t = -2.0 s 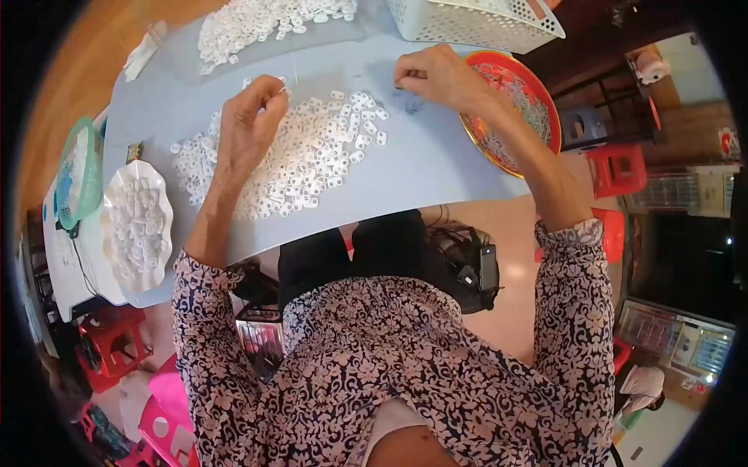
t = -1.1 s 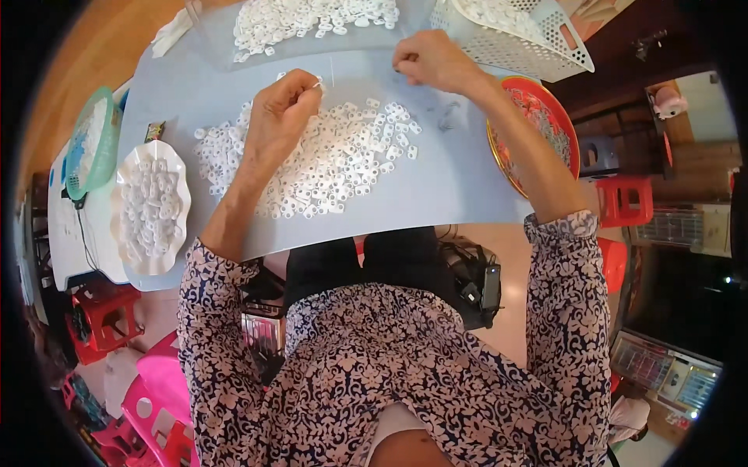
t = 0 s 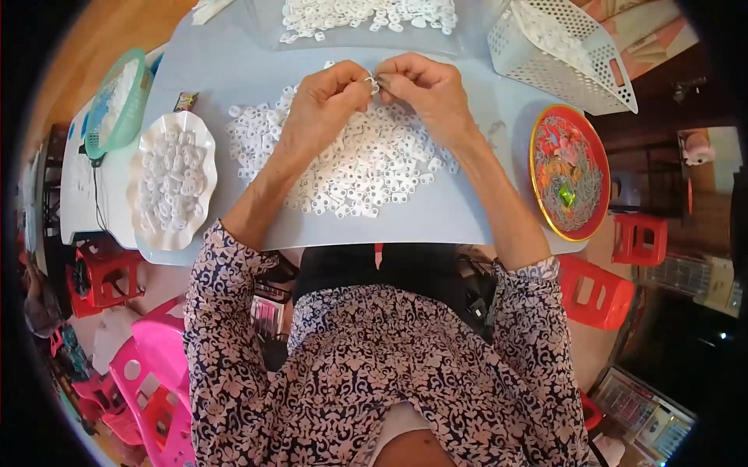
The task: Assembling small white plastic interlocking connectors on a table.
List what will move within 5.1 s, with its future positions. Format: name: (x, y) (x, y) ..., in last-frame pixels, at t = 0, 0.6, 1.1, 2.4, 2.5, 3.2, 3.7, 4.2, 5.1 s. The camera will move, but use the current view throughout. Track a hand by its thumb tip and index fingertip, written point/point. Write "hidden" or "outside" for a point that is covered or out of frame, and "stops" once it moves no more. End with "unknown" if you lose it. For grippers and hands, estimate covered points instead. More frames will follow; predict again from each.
left hand: (363, 84)/(368, 92) (364, 87)/(364, 97) (366, 87)/(366, 98) (367, 89)/(368, 101) (368, 90)/(368, 102) (369, 92)/(373, 100) (371, 94)/(375, 103) (373, 92)/(378, 102) (380, 24)/(381, 22)
right hand: (384, 81)/(376, 73) (389, 81)/(382, 59) (390, 83)/(383, 63) (389, 79)/(381, 84) (388, 80)/(381, 85) (389, 75)/(383, 83) (388, 75)/(387, 88) (386, 73)/(385, 85) (400, 66)/(397, 68)

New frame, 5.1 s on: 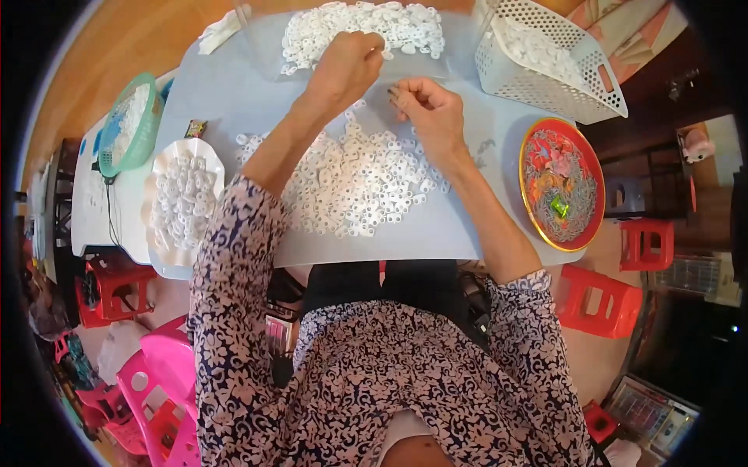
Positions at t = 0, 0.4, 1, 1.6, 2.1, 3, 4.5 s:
small white square plastic connector: hidden hidden (391, 92) (388, 93) (390, 92) (377, 100) (381, 104)
white oval plastic connector shell: hidden (383, 58) (370, 85) (369, 85) (371, 87) (377, 97) (380, 103)
left hand: (372, 52)/(374, 49) (383, 63)/(377, 64) (360, 86)/(374, 84) (362, 88)/(373, 89) (368, 95)/(375, 109) (364, 98)/(362, 116) (368, 98)/(363, 118)
right hand: (393, 91)/(390, 93) (397, 89)/(396, 91) (399, 88)/(388, 89) (395, 91)/(382, 90) (397, 92)/(390, 84) (383, 107)/(380, 88) (373, 119)/(383, 96)

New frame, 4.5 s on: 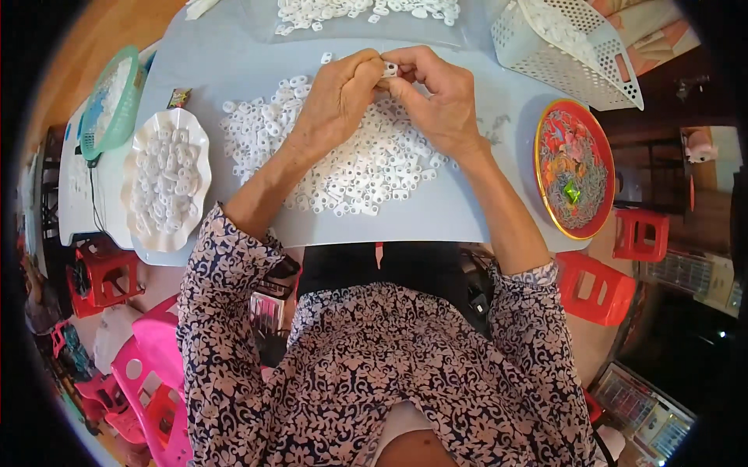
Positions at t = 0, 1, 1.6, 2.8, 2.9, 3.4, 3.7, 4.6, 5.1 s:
left hand: (376, 62)/(369, 84) (379, 66)/(371, 91) (374, 72)/(366, 90) (302, 31)/(319, 47) (304, 33)/(320, 49) (318, 39)/(325, 51) (297, 26)/(309, 35) (340, 58)/(341, 63) (344, 61)/(351, 61)
right hand: (380, 86)/(393, 61) (387, 80)/(390, 70) (397, 68)/(387, 64) (368, 64)/(368, 61) (370, 62)/(369, 59) (371, 61)/(374, 60) (344, 50)/(337, 44) (361, 48)/(354, 49) (363, 57)/(359, 57)

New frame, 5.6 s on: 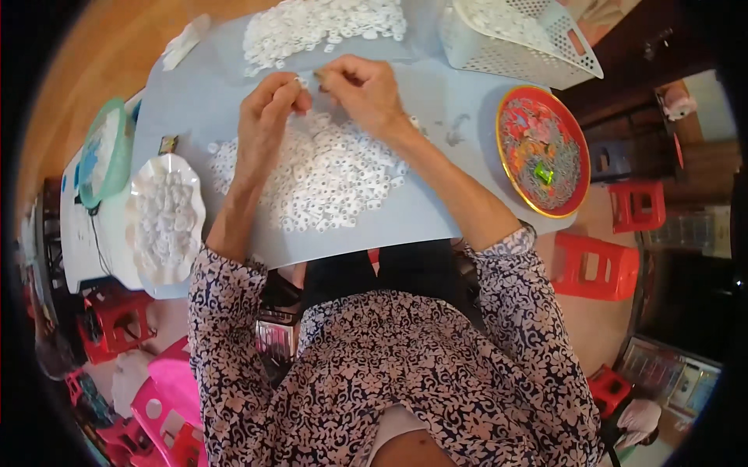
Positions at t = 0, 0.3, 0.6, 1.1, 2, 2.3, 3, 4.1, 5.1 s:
small white square plastic connector: (300, 81) (278, 80) (282, 82) (290, 87) (298, 91) (297, 88) (302, 94) (316, 99) (322, 105)
left hand: (288, 87)/(300, 92) (275, 86)/(288, 89) (279, 86)/(289, 90) (286, 90)/(295, 92) (293, 93)/(301, 97) (293, 93)/(301, 97) (297, 95)/(305, 101) (309, 100)/(316, 102) (311, 105)/(317, 112)
right hand: (315, 81)/(314, 88) (361, 93)/(365, 93) (437, 110)/(436, 104) (440, 110)/(441, 109) (431, 119)/(429, 116) (431, 110)/(433, 107) (435, 100)/(429, 98) (328, 82)/(322, 82) (331, 96)/(320, 90)

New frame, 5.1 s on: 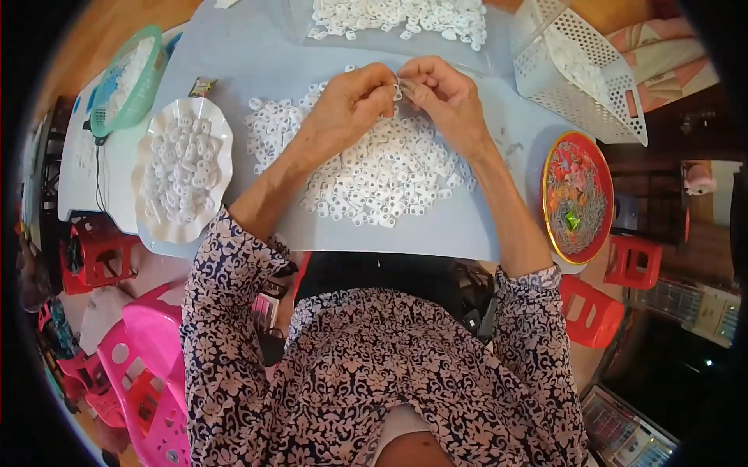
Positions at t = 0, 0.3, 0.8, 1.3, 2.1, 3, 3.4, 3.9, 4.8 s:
white oval plastic connector shell: hidden hidden hidden hidden hidden hidden (387, 102) (395, 84) (390, 71)
left hand: (388, 89)/(390, 98) (392, 88)/(393, 103) (391, 83)/(396, 98) (393, 87)/(396, 95) (394, 88)/(398, 97) (387, 74)/(397, 81) (382, 100)/(382, 94) (386, 93)/(381, 94) (380, 69)/(386, 76)
right hand: (409, 86)/(400, 77) (414, 85)/(400, 78) (407, 80)/(403, 83) (408, 76)/(405, 89) (409, 75)/(405, 91) (407, 75)/(402, 79) (418, 73)/(411, 71) (418, 72)/(410, 68) (399, 93)/(397, 67)

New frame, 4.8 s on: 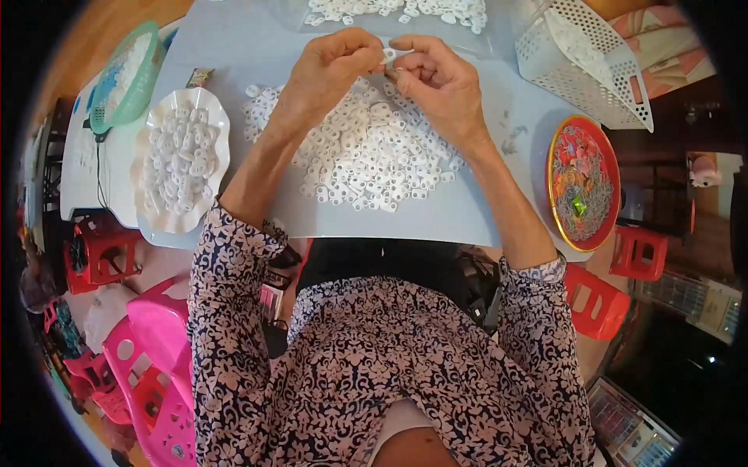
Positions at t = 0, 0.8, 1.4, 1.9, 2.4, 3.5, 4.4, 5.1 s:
white oval plastic connector shell: (388, 54) (400, 53) (397, 64) (398, 66) (400, 69) (385, 66) hidden hidden
left hand: (377, 52)/(384, 59) (386, 53)/(390, 72) (383, 54)/(380, 76) (382, 59)/(378, 77) (383, 64)/(379, 78) (395, 66)/(387, 85) (309, 10)/(327, 14) (366, 40)/(372, 45)
right hand: (397, 76)/(395, 50) (403, 67)/(399, 43) (392, 82)/(391, 53) (391, 79)/(400, 61) (394, 79)/(403, 65) (409, 66)/(400, 60) (430, 58)/(427, 50) (403, 54)/(402, 52)

